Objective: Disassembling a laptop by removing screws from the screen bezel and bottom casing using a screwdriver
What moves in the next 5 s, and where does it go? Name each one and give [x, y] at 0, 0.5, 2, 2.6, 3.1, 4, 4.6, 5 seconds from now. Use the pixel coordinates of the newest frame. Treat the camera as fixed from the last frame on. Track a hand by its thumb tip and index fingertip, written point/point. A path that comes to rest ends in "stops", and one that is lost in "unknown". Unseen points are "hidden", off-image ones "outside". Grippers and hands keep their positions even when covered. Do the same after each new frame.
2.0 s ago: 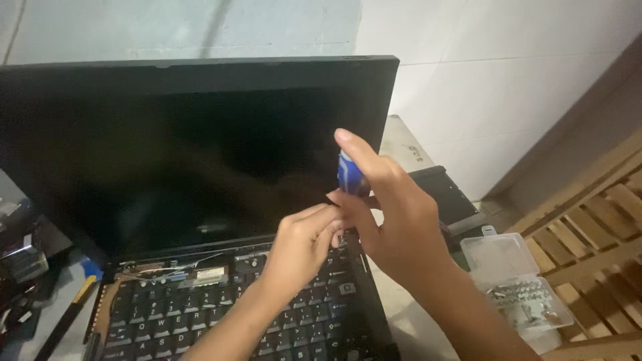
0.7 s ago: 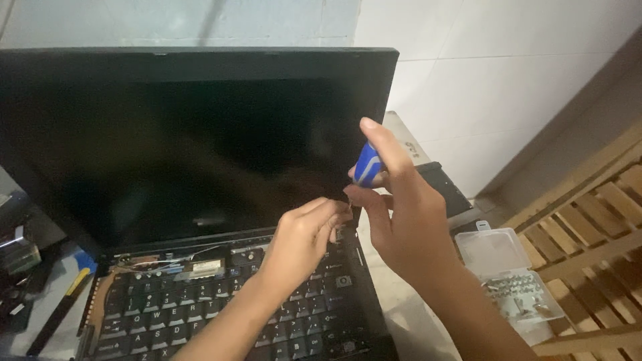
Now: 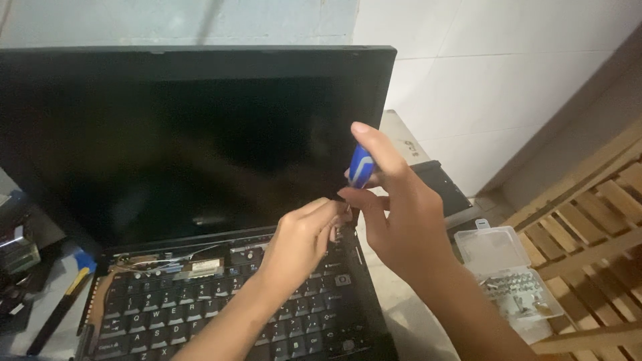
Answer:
blue and grey screwdriver: [359, 171] [361, 171] [353, 169] [352, 169] [355, 167] [371, 172] [439, 173] [410, 182]
left hand: [329, 219]/[342, 223] [337, 214]/[343, 223] [322, 222]/[332, 227] [325, 218]/[335, 228] [326, 214]/[321, 232] [332, 218]/[350, 215] [332, 209]/[327, 228] [322, 226]/[318, 234]
right hand: [354, 185]/[359, 138] [351, 189]/[360, 137] [336, 182]/[339, 124] [339, 184]/[340, 121] [330, 179]/[341, 117] [336, 186]/[370, 133] [421, 160]/[475, 125] [384, 178]/[429, 139]

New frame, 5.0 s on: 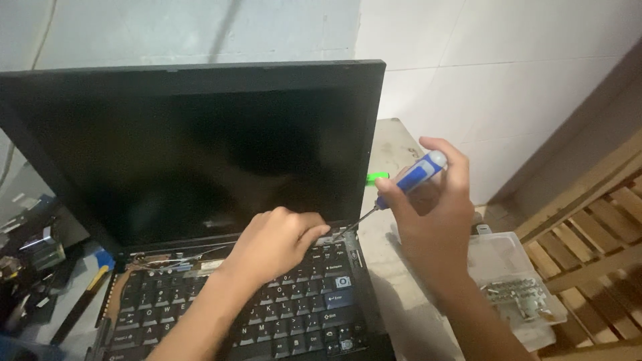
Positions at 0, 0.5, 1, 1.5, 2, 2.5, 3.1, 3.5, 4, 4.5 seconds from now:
blue and grey screwdriver: [403, 186] [405, 184] [421, 179] [476, 209] hidden hidden [461, 251] [460, 255] [453, 257] [478, 245]
left hand: [323, 228]/[320, 236] [323, 227]/[320, 235] [331, 244]/[328, 230] [339, 237]/[342, 242] [349, 235]/[352, 240] [345, 234]/[347, 234] [333, 222]/[334, 227] [332, 221]/[333, 226] [330, 218]/[332, 225] [296, 186]/[343, 202]
right hand: [378, 182]/[421, 145] [383, 180]/[423, 145] [404, 168]/[446, 141] [478, 186]/[523, 163] unknown

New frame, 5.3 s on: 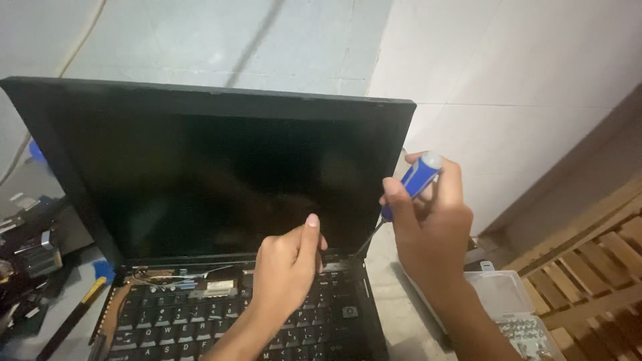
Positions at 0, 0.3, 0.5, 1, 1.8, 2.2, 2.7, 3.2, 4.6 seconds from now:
blue and grey screwdriver: [407, 189] [402, 189] [402, 189] [390, 193] [376, 197] [376, 197] [379, 198] [381, 198] [377, 202]
left hand: [313, 220]/[325, 258] [314, 221]/[325, 259] [315, 222]/[325, 258] [316, 222]/[325, 258] [349, 253]/[354, 259] [351, 250]/[353, 257] [349, 251]/[354, 253] [339, 255]/[352, 256] [337, 257]/[345, 260]
right hand: [393, 180]/[408, 162] [383, 184]/[402, 164] [382, 184]/[402, 164] [367, 191]/[389, 170] [341, 196]/[383, 189] [341, 201]/[381, 190] [366, 205]/[377, 168] [355, 205]/[377, 163] [369, 209]/[378, 160]

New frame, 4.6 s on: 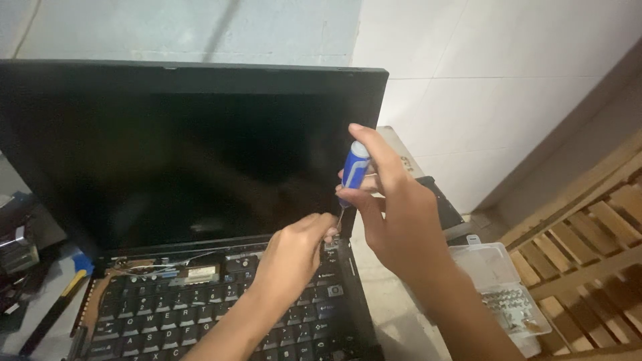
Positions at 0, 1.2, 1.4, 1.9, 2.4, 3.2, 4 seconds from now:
right hand: [344, 185]/[351, 133] [337, 184]/[346, 135] [336, 189]/[340, 141] [345, 192]/[346, 145] [341, 188]/[347, 141] [340, 189]/[350, 143] [349, 185]/[358, 138]

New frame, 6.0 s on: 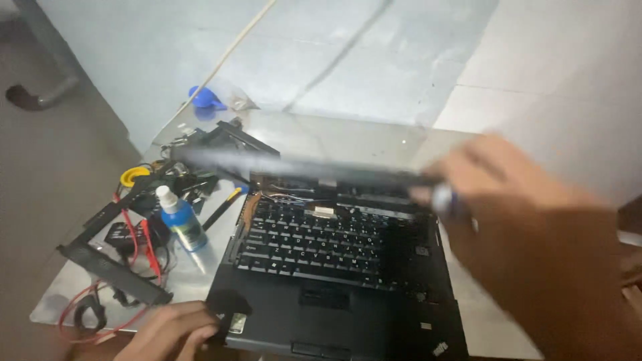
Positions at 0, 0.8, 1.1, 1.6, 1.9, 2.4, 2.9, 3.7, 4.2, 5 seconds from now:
blue and grey screwdriver: [449, 204] hidden hidden [412, 321] [513, 228] [486, 134] hidden hidden hidden [469, 232]
black laptop: [336, 256] [344, 268] [339, 272] [342, 251] [356, 263] [375, 208] [390, 204] [364, 241] [356, 259] [355, 261]
left hand: [217, 323]/[213, 338] [131, 306]/[150, 312] [130, 317]/[148, 318] [134, 314]/[157, 328] [214, 269]/[224, 279] [272, 216]/[279, 224] [281, 217]/[287, 231] [272, 225]/[276, 239] [274, 239]/[273, 249] [275, 239]/[271, 249]
right hand: [422, 181]/[440, 190] outside/[381, 347] [376, 323]/[373, 307] [411, 338]/[393, 283] [462, 284]/[487, 263] [439, 168]/[453, 142] [531, 178]/[511, 193] [453, 193]/[458, 235] [442, 226]/[436, 226] [450, 254]/[449, 219]

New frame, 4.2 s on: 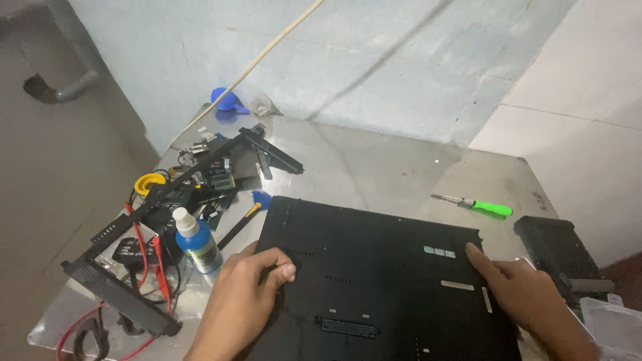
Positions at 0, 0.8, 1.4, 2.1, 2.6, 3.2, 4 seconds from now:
blue and grey screwdriver: hidden [506, 272] [455, 176] [367, 184] [359, 184] [355, 188] [354, 189]
left hand: [290, 269]/[288, 281] [291, 270]/[287, 280] [269, 255]/[274, 251] [269, 258]/[277, 260] [279, 249]/[294, 240] [338, 221]/[342, 224] [334, 231]/[335, 232]
right hand: [474, 261]/[464, 259] [484, 296]/[482, 254] [457, 172]/[468, 123] [379, 189]/[377, 138] [372, 182]/[364, 132] [366, 173]/[385, 154] [377, 158]/[373, 167]

